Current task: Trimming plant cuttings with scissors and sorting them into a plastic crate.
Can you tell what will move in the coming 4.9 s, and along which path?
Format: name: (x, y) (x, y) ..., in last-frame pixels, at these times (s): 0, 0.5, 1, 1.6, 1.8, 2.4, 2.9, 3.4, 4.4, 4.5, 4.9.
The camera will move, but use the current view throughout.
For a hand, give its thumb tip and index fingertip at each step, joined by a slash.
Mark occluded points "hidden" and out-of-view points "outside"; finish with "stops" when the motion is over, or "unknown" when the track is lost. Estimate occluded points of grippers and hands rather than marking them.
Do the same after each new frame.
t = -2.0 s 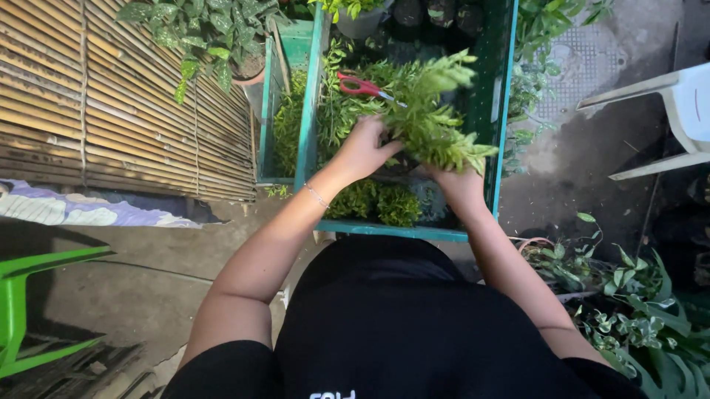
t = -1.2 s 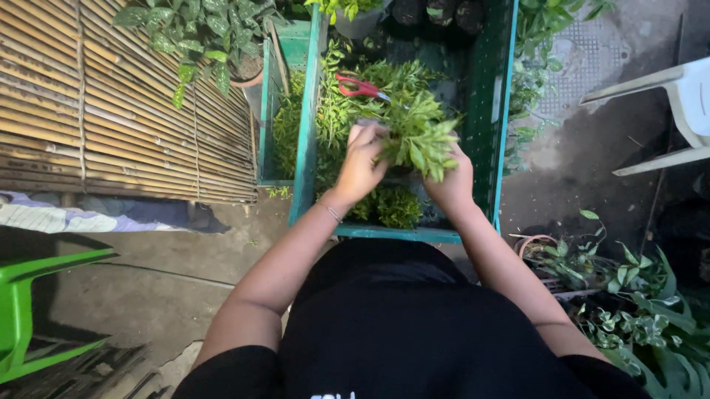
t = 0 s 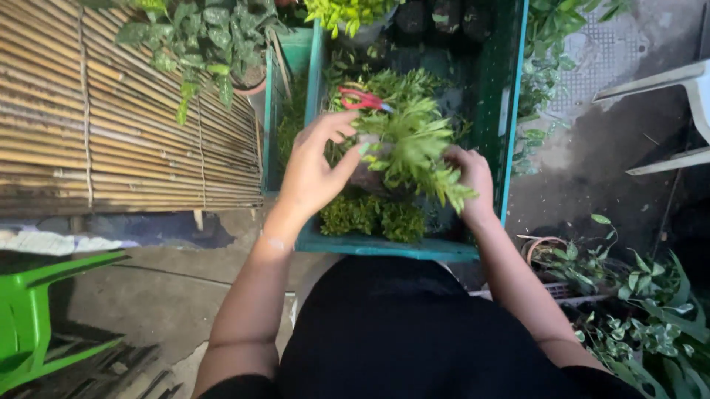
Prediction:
red-handled scissors: (364, 101) (352, 101) (357, 106) (540, 83) (537, 100) (698, 185) (527, 206) (451, 248) (411, 212) (411, 213) (421, 228)
leafy plant in black nursery bag: (413, 153) (411, 143) stops
right hand: (441, 170)/(449, 162) (362, 104)/(357, 97) (360, 118)/(348, 86) (570, 107)/(601, 60) (579, 118)/(575, 135) (687, 206)/(691, 170) (487, 219)/(476, 214) (468, 269)/(449, 243) (429, 220)/(394, 214) (431, 222)/(398, 219) (436, 241)/(404, 228)

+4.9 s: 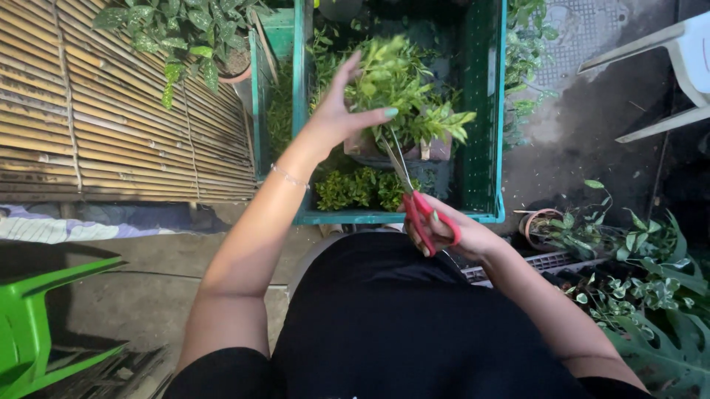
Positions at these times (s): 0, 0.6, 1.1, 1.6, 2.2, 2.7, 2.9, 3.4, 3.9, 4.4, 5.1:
red-handled scissors: (416, 202) (405, 180) (396, 176) (398, 183) (511, 175) (475, 187) (465, 170) (469, 162) (485, 141) (433, 152) (433, 152)
bunch of leafy cuttings: hidden (360, 95) (335, 111) (333, 114) (307, 95) (433, 91) (459, 116) (466, 105) (443, 23) (399, 53) (371, 49)
left hand: (386, 118)/(356, 52) (373, 112)/(360, 92) (352, 119)/(343, 111) (345, 123)/(342, 112) (323, 105)/(324, 91) (414, 93)/(418, 80) (431, 102)/(444, 102) (440, 105)/(458, 101) (441, 49)/(451, 36) (407, 83)/(405, 65) (388, 55)/(383, 43)
right hand: (431, 213)/(400, 208) (428, 184)/(384, 191) (407, 186)/(382, 183) (399, 199)/(390, 191) (512, 220)/(494, 174) (484, 221)/(481, 179) (469, 206)/(470, 162) (467, 191)/(473, 154) (487, 181)/(491, 143) (460, 146)/(459, 134) (415, 84)/(414, 68)

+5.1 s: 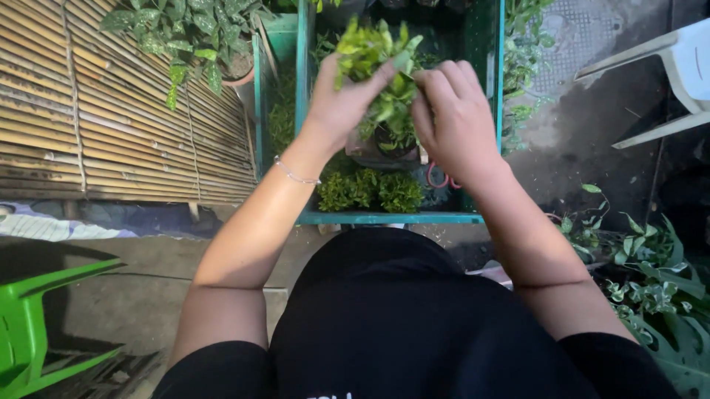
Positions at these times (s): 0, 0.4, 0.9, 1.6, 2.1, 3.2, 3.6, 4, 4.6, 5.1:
bunch of leafy cuttings: (375, 60) (172, 46) (198, 74) (204, 65) (190, 47) (241, 67) (216, 54) (228, 50) (214, 50) (242, 63)
left hand: (392, 67)/(386, 54) (197, 42)/(190, 34) (205, 76)/(202, 62) (231, 65)/(232, 63) (196, 62)/(173, 38) (247, 70)/(234, 52) (222, 61)/(203, 38) (238, 63)/(224, 44) (225, 65)/(211, 50) (254, 63)/(246, 47)
right hand: (418, 95)/(418, 80) (335, 119)/(344, 119) (279, 100)/(271, 94) (250, 112)/(240, 86) (261, 134)/(272, 133) (264, 115)/(261, 102) (287, 113)/(285, 102) (279, 105)/(286, 100) (284, 108)/(298, 115) (274, 123)/(276, 123)

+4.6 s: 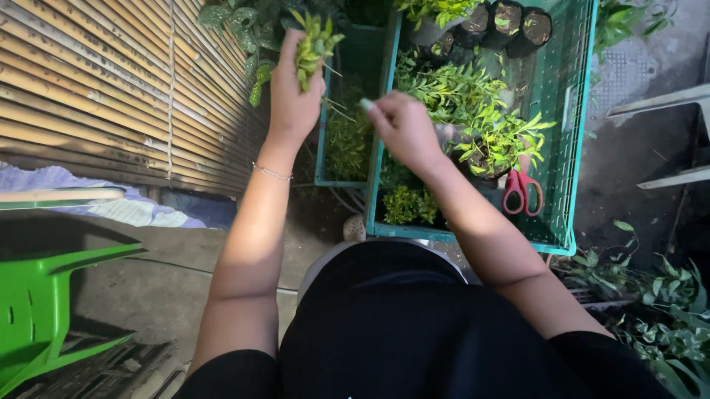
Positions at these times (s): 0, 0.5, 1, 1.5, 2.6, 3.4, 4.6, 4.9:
bunch of leafy cuttings: (315, 48) (343, 63) (354, 39) (491, 133) (495, 135) (496, 146) (515, 148) (523, 154)
left hand: (321, 63)/(313, 48) (354, 64)/(347, 49) (364, 56)/(359, 56) (458, 150)/(454, 147) (485, 158)/(487, 147) (482, 167)/(488, 158) (506, 160)/(515, 142) (502, 164)/(524, 135)
right hand: (365, 111)/(376, 118) (362, 123)/(361, 124) (420, 168)/(420, 167) (522, 177)/(517, 167) (510, 179)/(503, 175) (494, 187)/(491, 179) (497, 177)/(499, 158) (497, 174)/(500, 164)

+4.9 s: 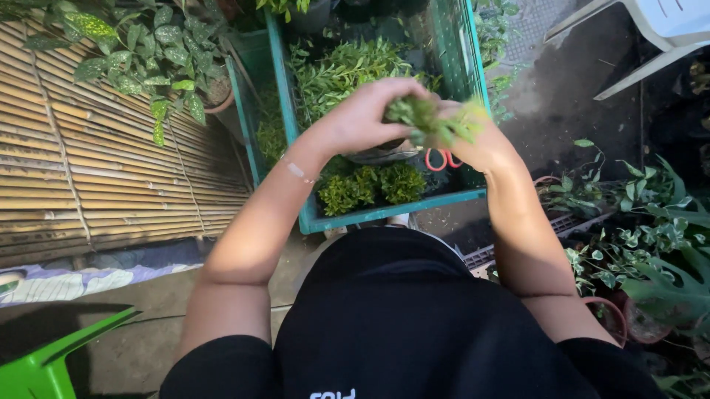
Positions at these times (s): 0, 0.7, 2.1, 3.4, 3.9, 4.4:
leafy plant in black nursery bag: (390, 140) (396, 132) (401, 129) (398, 126) (399, 125) (399, 121)
bunch of leafy cuttings: (433, 119) (429, 121) (404, 121) hidden hidden hidden
left hand: (412, 137)/(421, 101) (389, 126)/(407, 90) (386, 138)/(402, 98) (385, 156)/(386, 135) (392, 159)/(388, 139) (400, 150)/(393, 139)
right hand: (420, 145)/(419, 134) (434, 120)/(438, 112) (408, 140)/(414, 132) (425, 146)/(416, 137) (429, 146)/(420, 131) (431, 136)/(417, 126)

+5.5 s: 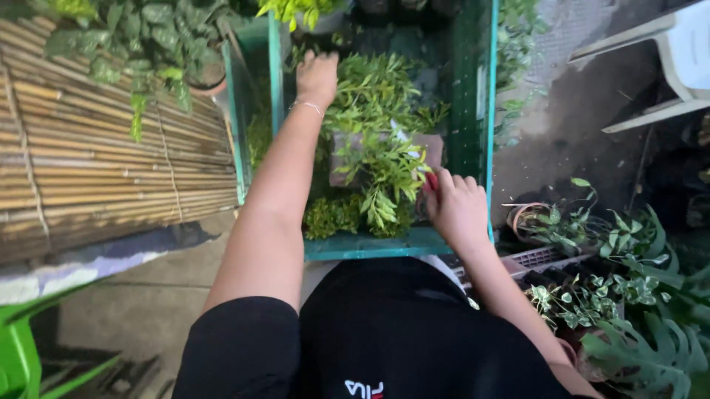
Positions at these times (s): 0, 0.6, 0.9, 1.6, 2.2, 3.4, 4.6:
leafy plant in black nursery bag: (387, 168) (387, 168) (387, 168) (387, 168) (387, 168) (367, 178) (359, 165)
long leafy stem cutting: (346, 75) (365, 43) (289, 93) (164, 110) (124, 98) (380, 150) (373, 140)
left hand: (330, 67)/(333, 62) (340, 95)/(341, 86) (303, 161)/(299, 153) (193, 133)/(206, 131) (128, 120)/(141, 117) (345, 175)/(349, 161) (338, 179)/(339, 162)
right hand: (427, 191)/(437, 175) (453, 159)/(456, 152) (309, 148)/(309, 126) (210, 173)/(224, 181) (207, 166)/(214, 160) (366, 189)/(365, 183) (357, 183)/(367, 176)

